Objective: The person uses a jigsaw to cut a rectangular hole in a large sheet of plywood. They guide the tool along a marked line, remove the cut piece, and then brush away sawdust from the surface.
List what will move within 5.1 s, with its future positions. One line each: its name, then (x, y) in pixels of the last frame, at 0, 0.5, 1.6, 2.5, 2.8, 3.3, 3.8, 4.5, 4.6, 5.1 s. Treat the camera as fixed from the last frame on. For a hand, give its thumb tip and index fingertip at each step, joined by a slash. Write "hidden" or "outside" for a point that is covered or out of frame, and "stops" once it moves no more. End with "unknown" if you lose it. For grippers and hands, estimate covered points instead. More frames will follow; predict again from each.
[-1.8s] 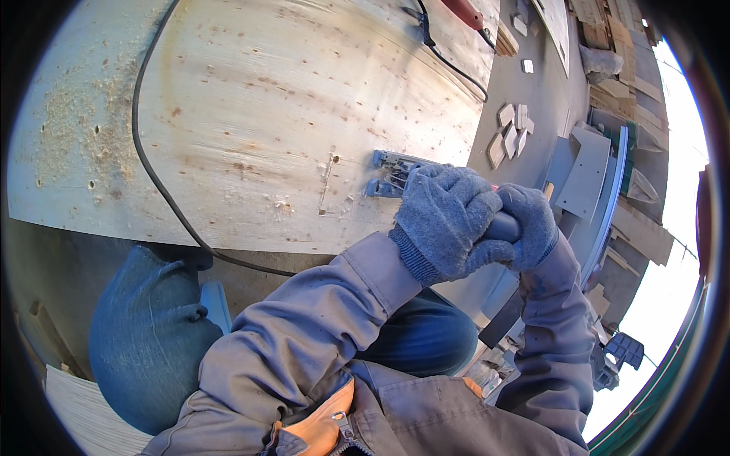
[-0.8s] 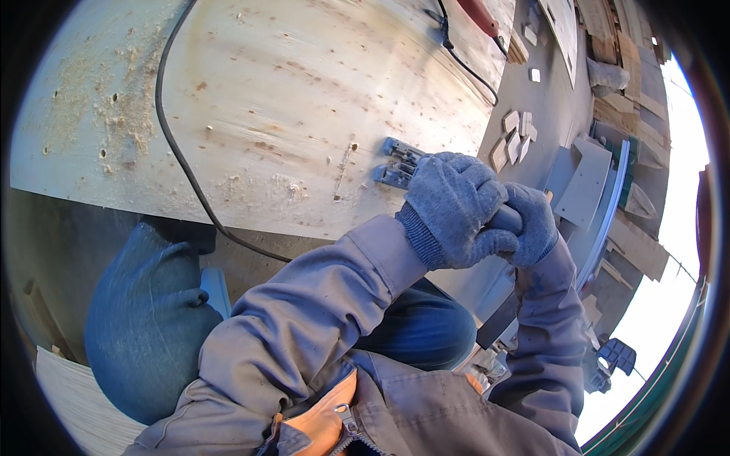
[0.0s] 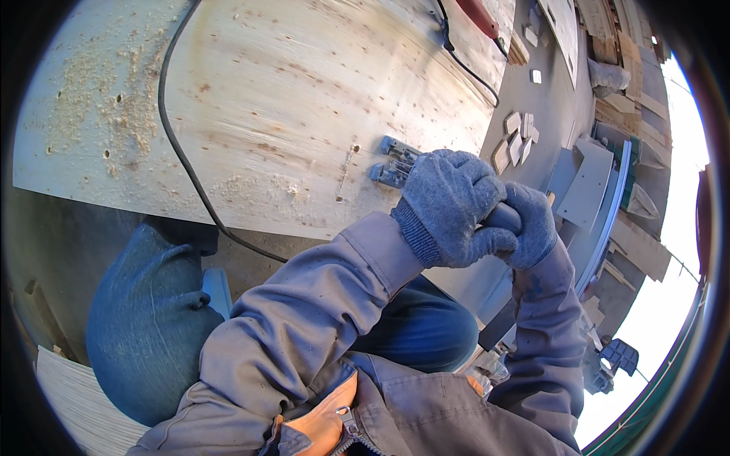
grey and red corded jigsaw: (443, 186) (440, 185) (433, 182) (431, 179) (429, 178) (427, 176) (426, 175) (422, 173) stops
left hand: (510, 253)/(497, 194) (507, 252)/(492, 196) (501, 249)/(494, 194) (499, 246)/(491, 191) (498, 247)/(490, 191) (501, 249)/(488, 187) (498, 246)/(489, 186) (499, 248)/(486, 181) stops
right hand: (473, 246)/(485, 208) (471, 247)/(483, 206) (467, 242)/(480, 205) (467, 247)/(477, 202) (467, 247)/(476, 202) (465, 245)/(477, 199) (463, 240)/(474, 197) stops

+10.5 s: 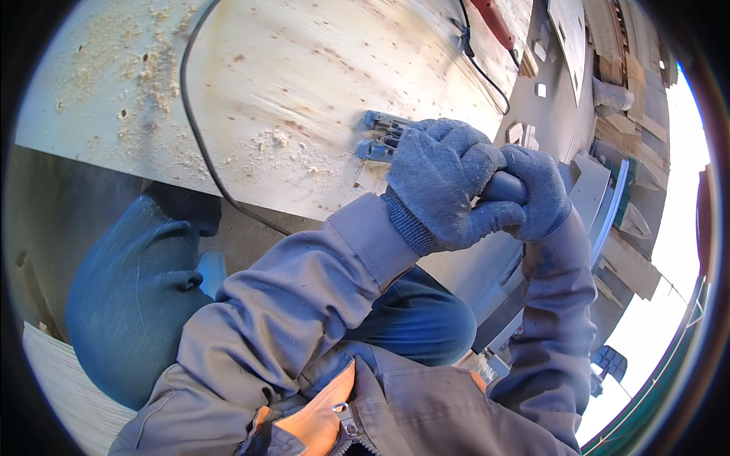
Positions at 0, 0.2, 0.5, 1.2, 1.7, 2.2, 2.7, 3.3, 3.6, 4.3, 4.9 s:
grey and red corded jigsaw: (438, 157) (437, 156) (439, 157) (434, 148) (437, 149) (441, 155) (497, 179) (501, 284) (480, 274) (476, 263) (464, 251)
left hand: (513, 221)/(509, 161) (513, 219)/(505, 154) (508, 208)/(499, 142) (470, 320)/(500, 307) (397, 315)/(402, 295) (399, 326)/(404, 309) (408, 331)/(405, 314) (383, 332)/(382, 315) (376, 332)/(374, 312) (373, 355)/(374, 327) (375, 348)/(372, 323)
right hand: (478, 220)/(482, 174) (478, 215)/(479, 171) (475, 204)/(474, 162) (471, 181)/(469, 155) (466, 180)/(467, 150) (477, 197)/(472, 167) (536, 233)/(535, 197) (515, 322)/(525, 297) (493, 311)/(504, 287) (489, 301)/(502, 277) (478, 288)/(486, 264)

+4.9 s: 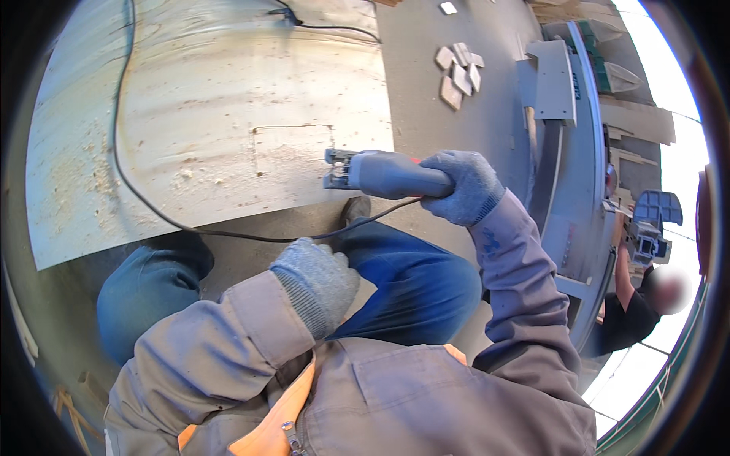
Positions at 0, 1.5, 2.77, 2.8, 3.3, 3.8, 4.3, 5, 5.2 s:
grey and red corded jigsaw: (388, 176) (375, 166) (373, 171) (372, 170) (374, 171) (370, 171) (367, 171) (362, 172) (361, 172)
left hand: (342, 307)/(332, 285) (334, 298)/(327, 279) (412, 191)/(407, 155) (411, 189)/(406, 153) (416, 191)/(408, 157) (413, 192)/(405, 153) (409, 190)/(402, 148) (406, 192)/(398, 153) (404, 193)/(396, 154)
right hand: (430, 203)/(420, 176) (428, 179)/(409, 163) (426, 191)/(406, 168) (426, 190)/(405, 168) (423, 191)/(406, 168) (417, 194)/(405, 169) (414, 194)/(401, 168) (410, 196)/(394, 170) (408, 196)/(391, 169)

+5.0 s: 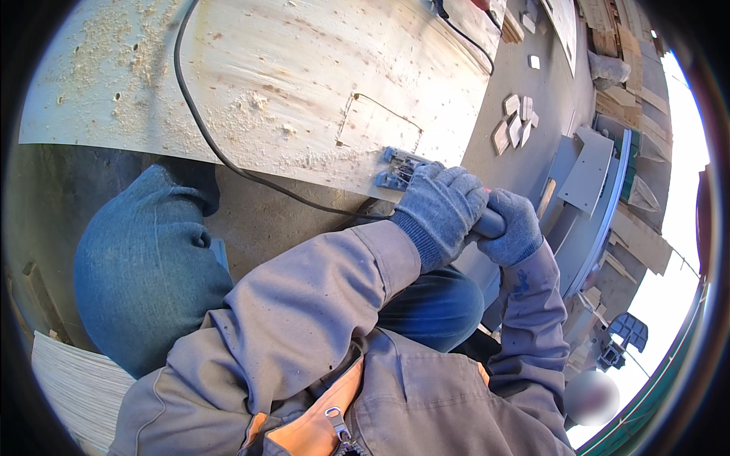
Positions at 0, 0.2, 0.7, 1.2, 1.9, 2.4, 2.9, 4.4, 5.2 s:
grey and red corded jigsaw: (439, 193) (438, 191) (436, 191) (433, 190) (429, 188) (426, 186) (423, 185) (416, 183) (412, 182)
left hand: (470, 231)/(484, 195) (468, 231)/(482, 195) (468, 228)/(482, 191) (465, 229)/(480, 191) (460, 228)/(479, 188) (459, 228)/(474, 190) (457, 226)/(472, 188) (452, 223)/(463, 186) (448, 224)/(461, 180)
right hand: (470, 236)/(470, 206) (469, 235)/(468, 205) (468, 236)/(470, 205) (465, 236)/(469, 204) (465, 229)/(462, 200) (466, 231)/(460, 198) (467, 230)/(459, 197) (456, 226)/(461, 199) (457, 225)/(452, 193)

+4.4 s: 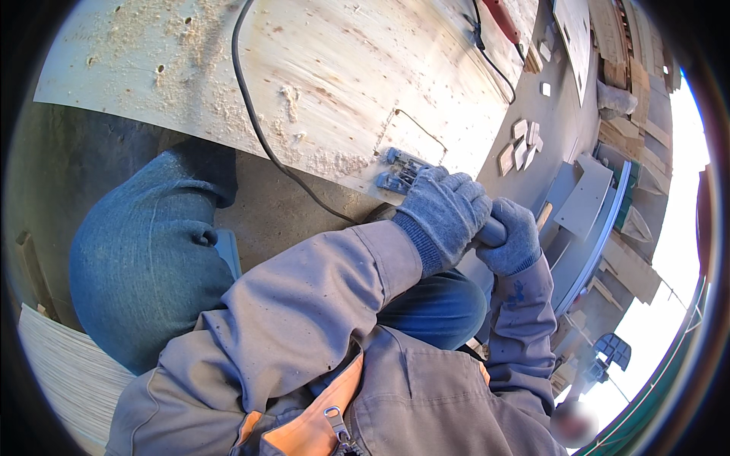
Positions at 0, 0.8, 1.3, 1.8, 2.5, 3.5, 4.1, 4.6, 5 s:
grey and red corded jigsaw: (440, 198) (437, 197) (437, 196) (436, 194) (434, 192) (432, 193) (431, 192) (428, 190) (426, 188)
left hand: (469, 238)/(482, 206) (465, 239)/(482, 201) (467, 237)/(479, 200) (466, 237)/(478, 197) (462, 236)/(475, 197) (463, 235)/(476, 197) (459, 235)/(472, 198) stops
right hand: (472, 241)/(479, 218) (473, 241)/(472, 211) (476, 241)/(475, 215) (471, 237)/(474, 214) (468, 238)/(472, 214) (465, 234)/(472, 211) (467, 238)/(472, 211) (463, 232)/(469, 208) (459, 230)/(467, 205)

